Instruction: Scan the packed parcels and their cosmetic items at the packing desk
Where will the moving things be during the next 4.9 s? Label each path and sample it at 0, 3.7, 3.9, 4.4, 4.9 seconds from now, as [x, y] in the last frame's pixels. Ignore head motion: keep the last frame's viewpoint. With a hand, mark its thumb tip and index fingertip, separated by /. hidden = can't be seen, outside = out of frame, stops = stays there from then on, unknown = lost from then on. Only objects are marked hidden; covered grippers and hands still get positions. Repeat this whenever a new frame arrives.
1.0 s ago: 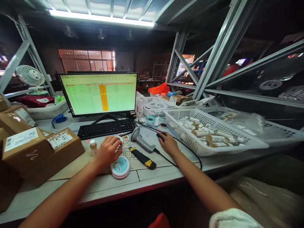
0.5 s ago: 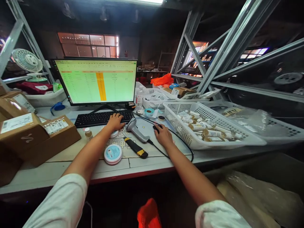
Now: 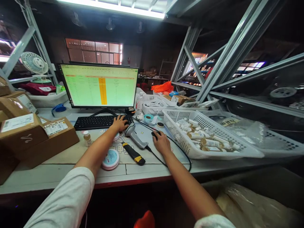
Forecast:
grey barcode scanner: [135, 136] [135, 136] [135, 136] [133, 133] [130, 131]
small cardboard parcel with white logo: [23, 135] [23, 130] [24, 127] [76, 138] [92, 148]
left hand: [128, 125]/[128, 120] [29, 136]/[11, 122] [44, 131]/[19, 119] [68, 160]/[53, 147] [89, 165]/[72, 146]

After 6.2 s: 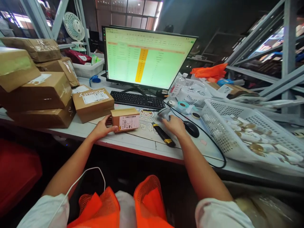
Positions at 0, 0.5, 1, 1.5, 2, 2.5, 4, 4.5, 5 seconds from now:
grey barcode scanner: [165, 115] [151, 128] [170, 118] [171, 120] [171, 122] stops
black and yellow utility knife: [163, 135] [163, 135] [163, 135] [163, 135] [163, 135] [156, 131] [148, 132] [146, 131] [148, 142]
left hand: [118, 127]/[115, 115] [119, 127]/[114, 113] [120, 130]/[114, 114] [120, 129]/[114, 114] [121, 129]/[115, 113] [120, 134]/[116, 113] [124, 128]/[127, 110] [128, 129]/[129, 113] [127, 129]/[122, 110]
right hand: [163, 120]/[167, 121] [155, 135]/[155, 134] [169, 114]/[174, 114] [154, 106]/[153, 105] [151, 120]/[153, 117] [150, 118]/[145, 116] [140, 119]/[141, 120] [140, 121]/[138, 121] [143, 134]/[142, 134]

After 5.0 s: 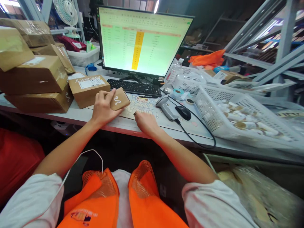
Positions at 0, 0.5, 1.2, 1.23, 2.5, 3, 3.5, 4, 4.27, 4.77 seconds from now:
black and yellow utility knife: [143, 122] [151, 95] [167, 115] [166, 115] [142, 96] [160, 116] [163, 118] stops
small cardboard parcel with white logo: [118, 101] [122, 108] [118, 109] [118, 109] [119, 110] [121, 111] [121, 109] [124, 109] [121, 111] [121, 114]
left hand: [123, 111]/[118, 91] [121, 116]/[116, 95] [114, 118]/[107, 96] [115, 119]/[108, 97] [116, 115]/[113, 110] [116, 115]/[113, 111] [117, 114]/[114, 110] [118, 110]/[118, 106] [123, 119]/[117, 120] [121, 111]/[121, 109]
right hand: [138, 115]/[137, 116] [132, 100]/[128, 100] [149, 113]/[148, 114] [148, 113]/[148, 114] [125, 105]/[127, 108] [147, 111]/[146, 112] [121, 94]/[128, 102] [120, 93]/[130, 99] stops

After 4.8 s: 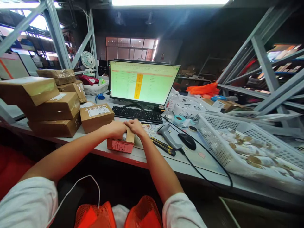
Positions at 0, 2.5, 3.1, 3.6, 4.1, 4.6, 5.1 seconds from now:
grey barcode scanner: [168, 136] [168, 136] [168, 136] [168, 136] [168, 136] [164, 134] [132, 126]
round white jar with blue label: hidden [117, 135] [120, 133] [121, 129] [123, 132] [121, 136] [121, 136]
clear bubble wrap pouch: hidden [118, 138] [123, 115] hidden hidden hidden hidden
left hand: [121, 138]/[122, 136] [112, 132]/[108, 131] [117, 138]/[113, 126] [118, 137]/[117, 131] [126, 139]/[127, 133] [120, 144]/[123, 138] [120, 144]/[122, 139]
right hand: [122, 121]/[131, 127] [130, 139]/[128, 126] [125, 108]/[125, 111] unknown

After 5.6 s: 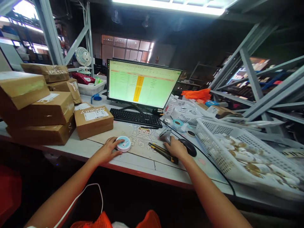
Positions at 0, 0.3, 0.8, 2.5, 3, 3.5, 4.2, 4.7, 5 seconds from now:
grey barcode scanner: [167, 137] [168, 139] [170, 140] [170, 140] [170, 140] [170, 140] [169, 140] [164, 141] [158, 158]
taped cardboard parcel: [21, 89] [21, 89] [21, 89] outside [36, 101] [140, 136] [133, 144] [122, 134] [123, 134]
right hand: [165, 142]/[170, 141] [154, 127]/[155, 122] [141, 123]/[142, 122] [18, 115]/[5, 83] [59, 122]/[43, 91] [132, 150]/[140, 141] [170, 147]/[175, 143] [162, 148]/[164, 146] [161, 167]/[158, 161]

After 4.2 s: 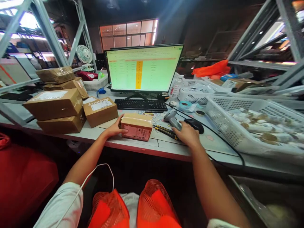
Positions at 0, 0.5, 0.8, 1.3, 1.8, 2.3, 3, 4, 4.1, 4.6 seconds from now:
grey barcode scanner: [173, 121] [165, 121] [157, 134] [174, 120] hidden hidden [176, 125] stops
black and yellow utility knife: [165, 132] [165, 132] [165, 132] [165, 132] [165, 132] [165, 132] [158, 127] [150, 131] [151, 129] [142, 120]
taped cardboard parcel: [136, 127] [126, 119] [126, 119] [125, 123] [124, 122] [125, 122] [126, 123] [127, 124] [126, 122] [121, 121]
left hand: [128, 131]/[126, 116] [124, 125]/[115, 116] [125, 125]/[115, 116] [121, 130]/[114, 118] [121, 129]/[114, 118] [121, 129]/[114, 117] [120, 135]/[114, 116] [122, 134]/[115, 117] [122, 131]/[112, 112] [126, 129]/[129, 111]
right hand: [174, 127]/[180, 123] [164, 127]/[166, 126] [161, 141]/[159, 137] [172, 123]/[178, 122] [151, 105]/[155, 104] [144, 108]/[151, 107] [150, 117]/[149, 121] [148, 132]/[143, 122] [150, 131]/[146, 120] [142, 122]/[135, 111]

